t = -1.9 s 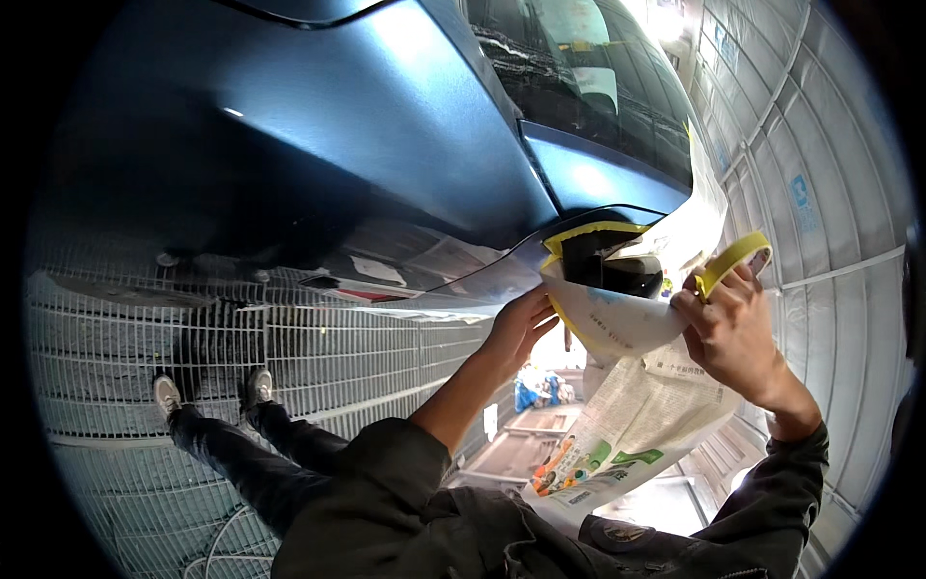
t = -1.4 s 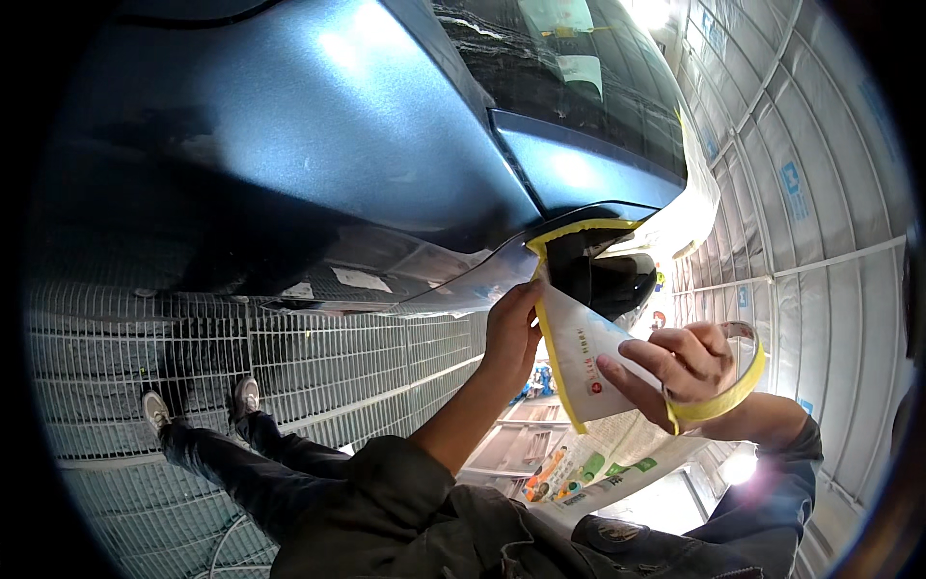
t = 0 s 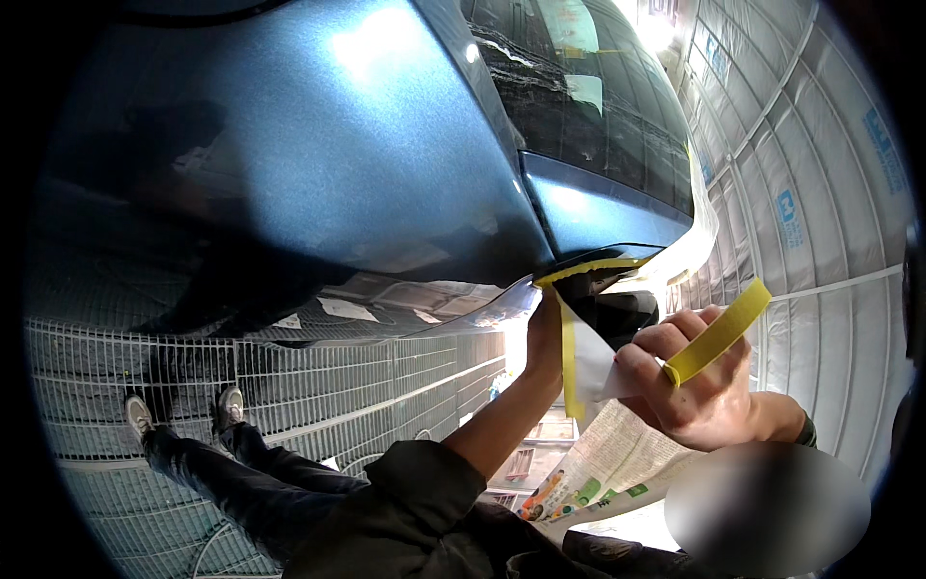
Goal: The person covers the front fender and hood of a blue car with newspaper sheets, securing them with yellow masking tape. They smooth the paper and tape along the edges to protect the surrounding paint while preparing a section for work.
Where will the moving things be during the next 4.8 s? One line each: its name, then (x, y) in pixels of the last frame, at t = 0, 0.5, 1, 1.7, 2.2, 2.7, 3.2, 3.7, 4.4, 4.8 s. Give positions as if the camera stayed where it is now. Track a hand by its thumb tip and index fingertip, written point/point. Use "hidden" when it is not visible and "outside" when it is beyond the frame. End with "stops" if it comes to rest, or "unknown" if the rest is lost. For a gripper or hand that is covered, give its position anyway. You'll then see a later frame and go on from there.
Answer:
large newspaper sheet with taped edge: (608, 427) (630, 395) (634, 378) (654, 385) (666, 385) (692, 384) (709, 384) (687, 385) (703, 388) (699, 388)
nearly empty yellow tape roll: (718, 333) (756, 278) (753, 271) (731, 255) (723, 253) (716, 247) (723, 246) (676, 270) (667, 267) (660, 268)
left hand: (558, 293)/(582, 291) (571, 314)/(554, 284) (567, 313)/(543, 282) (529, 281)/(525, 292) (529, 284)/(521, 287) (546, 302)/(571, 283) (573, 278)/(562, 265) (567, 269)/(558, 265) (572, 259)/(561, 254) (578, 271)/(599, 269)
right hand: (630, 380)/(632, 356) (673, 315)/(682, 303) (701, 288)/(703, 284) (681, 276)/(687, 269) (675, 266)/(678, 263) (670, 262)/(671, 258) (678, 266)/(675, 261) (638, 289)/(635, 284) (630, 278)/(628, 284) (621, 280)/(622, 279)

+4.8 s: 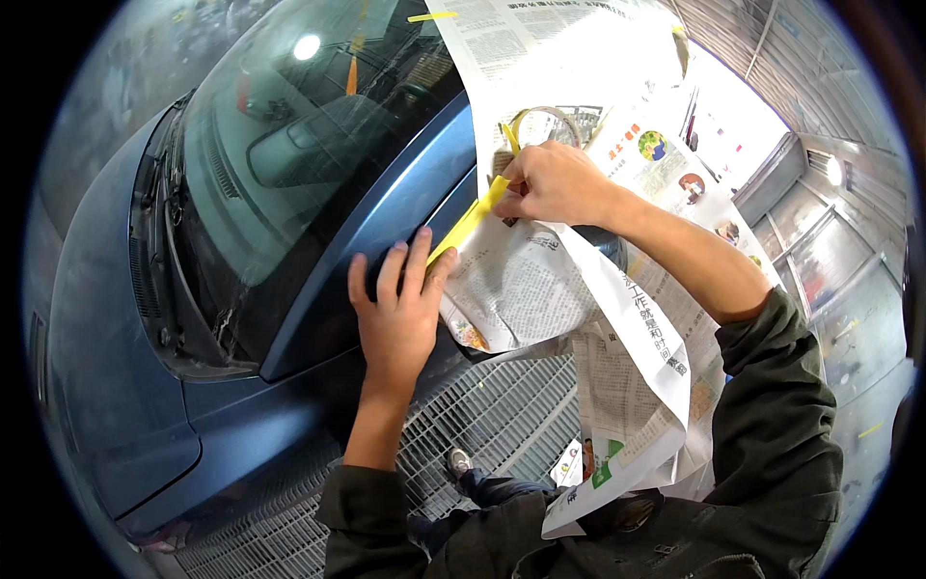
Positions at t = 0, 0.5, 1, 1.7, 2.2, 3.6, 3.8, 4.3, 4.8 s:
large newspaper sheet with taped edge: (615, 318) (629, 302) (665, 297) (701, 387) (701, 387) (694, 432) (708, 368) (699, 320) (662, 268)
nearly empty yellow tape roll: (544, 138) (544, 131) (548, 136) (664, 102) (812, 270) (737, 340) (740, 306) (776, 276) (694, 310)
left hand: (430, 282)/(447, 255) (446, 250)/(474, 217) (435, 250)/(455, 228) (343, 375)/(349, 365) (615, 467)/(655, 453) (623, 451)/(611, 427) (646, 422)/(653, 387) (658, 369)/(692, 344) (672, 239)/(648, 231)
right hand: (503, 214)/(520, 198) (498, 211)/(524, 192) (490, 204)/(517, 189) (592, 123)/(605, 133) (767, 284)/(765, 289) (739, 298)/(731, 317) (755, 252)/(748, 269) (799, 244)/(779, 225) (652, 311)/(670, 279)

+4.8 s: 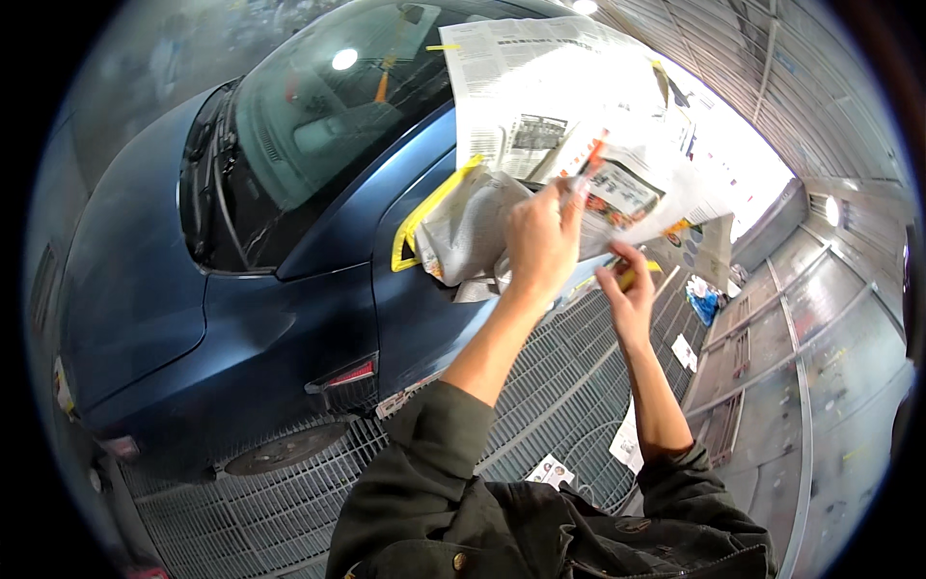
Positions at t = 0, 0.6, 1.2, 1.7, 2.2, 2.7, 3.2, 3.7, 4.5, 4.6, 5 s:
large newspaper sheet with taped edge: (586, 217) (559, 190) (534, 177) (528, 184) (529, 175) (525, 181) (532, 171) stops
nearly empty yellow tape roll: (634, 274) (671, 240) (623, 194) (560, 145) (542, 148) (520, 139) (516, 155) (501, 186) (509, 192) (508, 192) (548, 266)
left hand: (584, 187)/(574, 190) (498, 136)/(491, 147) (507, 210)/(492, 207) (506, 193)/(483, 175) (515, 224)/(503, 200) (518, 228)/(499, 199) (477, 208)/(474, 197) (478, 206)/(472, 185) (481, 204)/(480, 194) (478, 203)/(479, 201) (471, 193)/(467, 200)
right hand: (595, 272)/(611, 246) (621, 225)/(651, 200) (600, 134)/(603, 119) (517, 193)/(503, 175) (503, 195)/(492, 178) (489, 183)/(481, 185) (534, 167)/(499, 135) (508, 215)/(484, 162) (496, 221)/(480, 180) (492, 216)/(480, 179) (535, 236)/(525, 251)

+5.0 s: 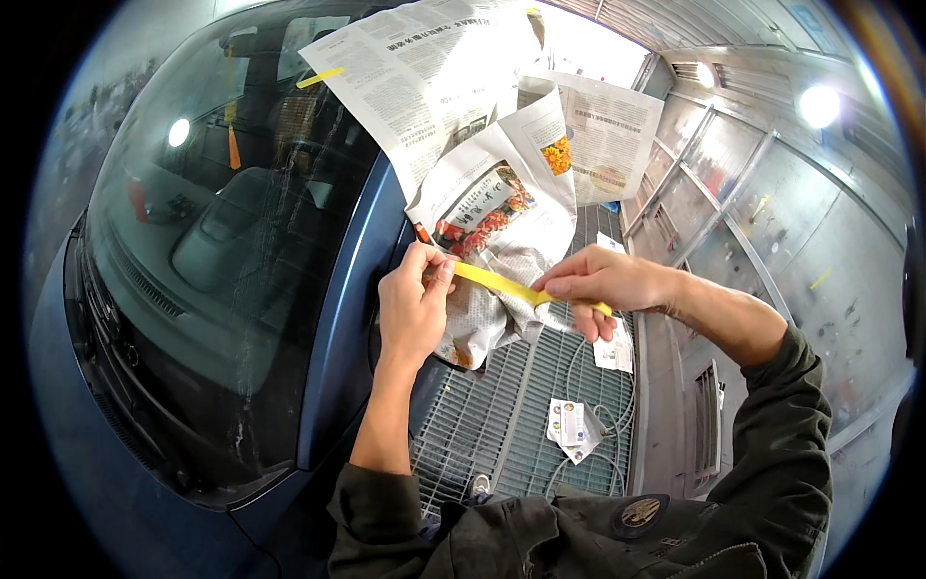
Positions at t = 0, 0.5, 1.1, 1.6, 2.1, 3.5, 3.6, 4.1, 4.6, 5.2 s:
large newspaper sheet with taped edge: (506, 217) (506, 217) (506, 217) (507, 222) (510, 224) (511, 227) (510, 222) (524, 226) hidden hidden
nearly empty yellow tape roll: (573, 308) (536, 330) (509, 323) (526, 324) (530, 323) (513, 443) (536, 428) (559, 477) outside hidden
left hand: (442, 257)/(439, 265) (414, 257)/(416, 262) (432, 242)/(419, 245) (436, 263)/(425, 268) (439, 263)/(428, 265) (474, 308)/(439, 279) (488, 312)/(456, 264) (494, 377)/(478, 341) (593, 563)/(609, 544) outside
right hand: (552, 288)/(534, 297) (496, 302)/(501, 323) (481, 305)/(489, 332) (493, 303)/(496, 325) (495, 303)/(499, 324) (484, 446)/(499, 446) (511, 429)/(513, 435) (553, 464)/(542, 457) outside unknown

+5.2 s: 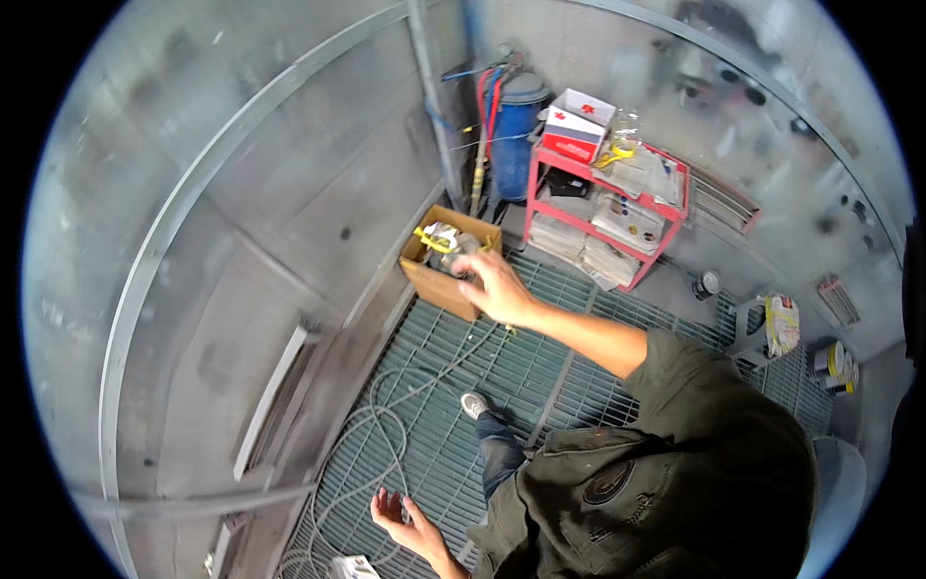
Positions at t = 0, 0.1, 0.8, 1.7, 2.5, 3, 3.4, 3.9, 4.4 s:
full yellow masking tape roll: (619, 153) (619, 153) (619, 153) (619, 153) (644, 172) (632, 183) (499, 207) (526, 337) (502, 325)
full yellow masking tape roll: (621, 148) (621, 148) (621, 148) (621, 148) (646, 167) (635, 177) (502, 200) (521, 327) (501, 315)
clear plastic wrapper: (625, 127) (625, 127) (625, 127) (625, 127) (654, 153) (636, 208) (623, 185) (492, 209) (462, 242)
left hand: (405, 501)/(374, 494) (400, 445)/(372, 435) (436, 264)/(422, 244) (611, 172)/(600, 163) (651, 138)/(646, 120) (632, 137)/(635, 124) (505, 177)/(507, 180) (501, 314)/(504, 311) (487, 290)/(491, 291)
right hand: (465, 288)/(462, 271) (511, 298)/(507, 287) (642, 201)/(643, 201) (642, 106)/(636, 110) (665, 85)/(660, 85) (669, 126)/(666, 130) (639, 131)/(634, 134) (487, 169)/(488, 178) (453, 213)/(460, 218)

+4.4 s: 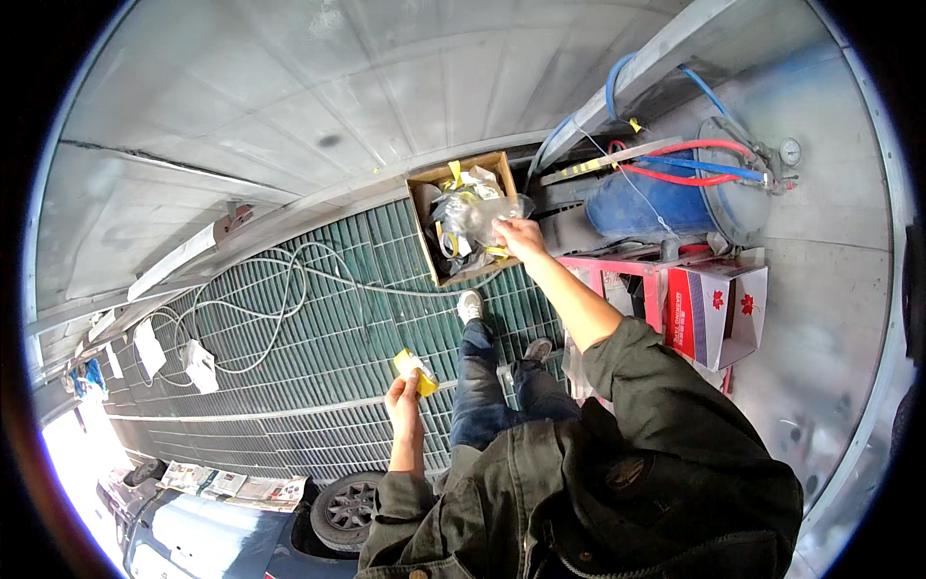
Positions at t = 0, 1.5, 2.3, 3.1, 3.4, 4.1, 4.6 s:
full yellow masking tape roll: (412, 375) (619, 399) (360, 528) (259, 532) (244, 538) (206, 559) outside
full yellow masking tape roll: (420, 369) (684, 386) hidden hidden hidden hidden hidden
left hand: (411, 371)/(417, 370) (646, 455)/(657, 440) outside (255, 569)/(255, 568) (244, 569)/(246, 569) outside outside
right hand: (490, 222)/(493, 232) (690, 398)/(706, 390) outside/(367, 573) (259, 571)/(250, 558) (242, 572)/(236, 562) (212, 575)/(211, 569) outside

